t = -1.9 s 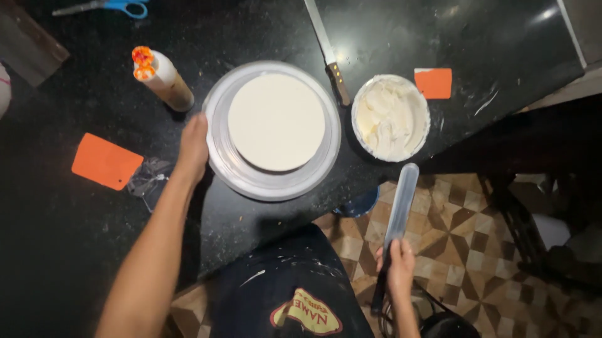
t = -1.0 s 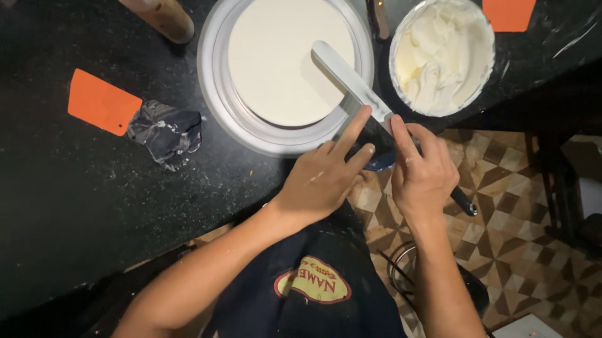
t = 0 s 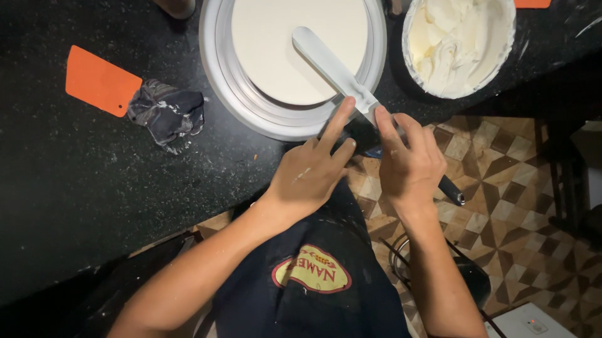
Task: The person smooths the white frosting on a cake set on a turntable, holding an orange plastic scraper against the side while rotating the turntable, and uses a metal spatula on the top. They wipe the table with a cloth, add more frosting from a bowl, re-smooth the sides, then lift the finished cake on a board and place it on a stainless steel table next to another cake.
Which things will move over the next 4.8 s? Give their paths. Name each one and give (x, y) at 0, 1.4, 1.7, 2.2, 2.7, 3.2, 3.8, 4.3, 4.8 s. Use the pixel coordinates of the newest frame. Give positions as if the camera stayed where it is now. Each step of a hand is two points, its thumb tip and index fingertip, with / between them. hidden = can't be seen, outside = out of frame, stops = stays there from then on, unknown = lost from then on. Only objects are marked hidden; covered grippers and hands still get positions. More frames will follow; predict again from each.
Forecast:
metal spatula with black handle: (368, 106) (358, 107) (357, 107) (352, 109) (461, 68) (447, 161) (87, 148) (209, 205) (410, 53)
round metal cake turntable: (293, 49) (293, 47) (293, 47) (294, 47) (294, 22) (264, 18) (264, 18) (264, 18) (275, 23)
white frosted cake: (299, 39) (298, 36) (298, 36) (300, 36) (306, 4) outside outside outside (289, 12)
dark frosting-stained cloth: (168, 113) (168, 113) (168, 113) (168, 113) (168, 113) (119, 80) (112, 168) (63, 149) (105, 103)
left hand: (336, 174)/(347, 144) (333, 176)/(339, 145) (332, 176)/(339, 147) (329, 179)/(337, 149) (255, 120)/(253, 105) (171, 106)/(146, 81) (160, 163)/(155, 164) (99, 143)/(95, 148) (223, 107)/(232, 93)
right hand: (391, 133)/(378, 109) (377, 132)/(369, 110) (375, 132)/(368, 110) (363, 147)/(365, 112) (439, 109)/(462, 82) (421, 193)/(446, 172) (149, 174)/(135, 148) (270, 217)/(254, 196) (416, 101)/(422, 67)

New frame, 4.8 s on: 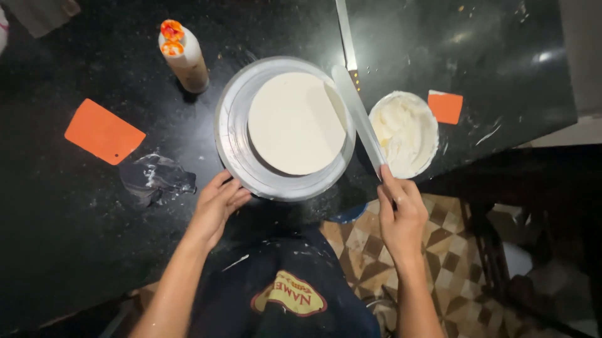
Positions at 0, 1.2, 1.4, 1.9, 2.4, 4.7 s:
metal spatula with black handle: (376, 158) (337, 166) (317, 176) (272, 199) (410, 213) (357, 173)
round metal cake turntable: (285, 129) (283, 124) (281, 125) (283, 122) (284, 132) (308, 100)
white frosted cake: (296, 124) (297, 121) (295, 121) (297, 117) (295, 125) (305, 113)
left hand: (235, 180)/(241, 170) (239, 183)/(247, 174) (239, 184)/(248, 174) (242, 193)/(250, 172) (223, 101)/(228, 111) (309, 274)/(312, 281)
right hand: (382, 189)/(384, 167) (345, 192)/(342, 170) (328, 201)/(323, 180) (290, 223)/(283, 200) (386, 243)/(390, 220) (370, 158)/(338, 167)

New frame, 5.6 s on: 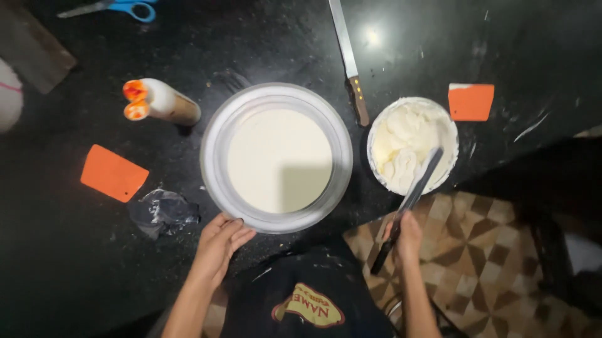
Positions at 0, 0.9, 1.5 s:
metal spatula with black handle: (406, 207) (115, 241) (261, 307)
round metal cake turntable: (277, 158) (250, 154) (250, 154)
white frosted cake: (279, 161) (252, 151) (252, 151)
dark frosting-stained cloth: (163, 212) (128, 255) (131, 217)
left hand: (238, 221)/(245, 215) (117, 277)/(117, 256) (139, 224)/(142, 205)
right hand: (408, 213)/(394, 218) (152, 274)/(147, 240) (284, 328)/(275, 302)

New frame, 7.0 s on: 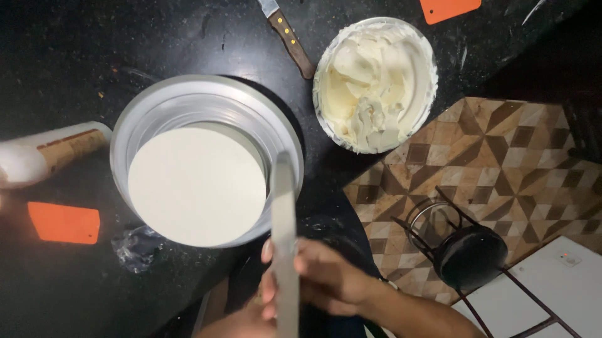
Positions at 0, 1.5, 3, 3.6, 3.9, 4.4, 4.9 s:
metal spatula with black handle: (286, 272) (329, 181) stops
round metal cake turntable: (207, 161) (165, 156) (183, 172) (199, 181) (211, 187) (212, 194) (219, 190)
white frosted cake: (198, 186) (138, 166) (176, 166) (193, 178) (205, 185) (202, 194) (211, 189)
orange plastic scraper: (450, 8) (450, 8) (332, 131) (303, 147) (302, 157) (294, 161) (296, 164)
left hand: outside (197, 222)/(199, 212) (156, 200)/(164, 188) (218, 221)/(223, 212) (208, 226)/(214, 217) (234, 239)/(241, 227) (239, 239)/(243, 223)
right hand: (303, 257)/(270, 254) (434, 65)/(458, 67) (334, 175)/(333, 157) (304, 197)/(303, 177) (304, 205)/(303, 185) (299, 212)/(297, 192) (299, 216)/(299, 193)

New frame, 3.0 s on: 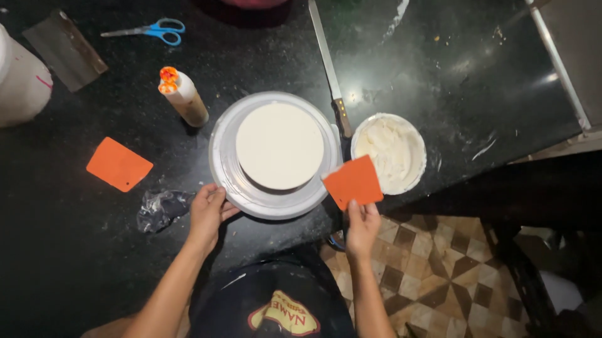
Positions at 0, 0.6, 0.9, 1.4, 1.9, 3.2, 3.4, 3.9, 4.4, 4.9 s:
round metal cake turntable: (275, 156) (283, 163) (289, 170) (293, 169) (296, 170) (293, 171) (296, 172) (294, 170) (301, 169) (300, 169)
white frosted cake: (279, 146) (286, 156) (291, 163) (293, 162) (298, 162) (296, 165) (299, 166) (294, 163) (299, 162) (300, 162)
orange plastic scraper: (354, 183) (337, 181) (335, 187) (330, 187) (330, 189) (371, 210) (360, 200) (336, 187) (333, 187) (329, 189)
left hand: (221, 188)/(226, 185) (255, 223)/(257, 222) (246, 224)/(249, 223) (264, 240)/(267, 239) (267, 242)/(268, 237) (237, 208)/(243, 208) (243, 209)/(242, 206) (240, 213)/(235, 207) (253, 225)/(250, 217) (250, 216)/(244, 211)
right hand: (356, 203)/(356, 192) (339, 203)/(340, 190) (338, 208)/(339, 195) (333, 212)/(335, 198) (332, 216)/(335, 200) (372, 232)/(370, 224) (362, 222)/(363, 210) (342, 210)/(343, 199) (339, 212)/(342, 198) (332, 214)/(337, 199)

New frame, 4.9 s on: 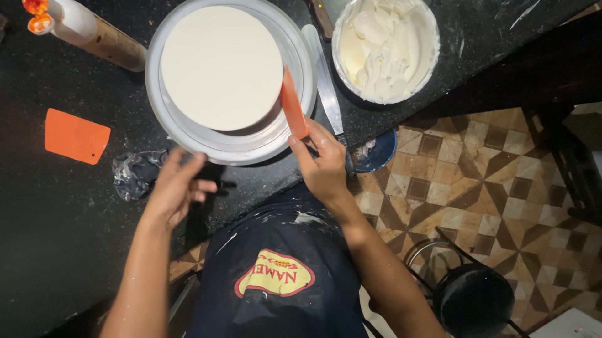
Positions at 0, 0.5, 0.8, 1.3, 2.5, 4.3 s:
left hand: (199, 155)/(198, 149) (183, 150)/(187, 148) (214, 180)/(222, 177) (224, 177)/(233, 171) (219, 164)/(218, 155) outside

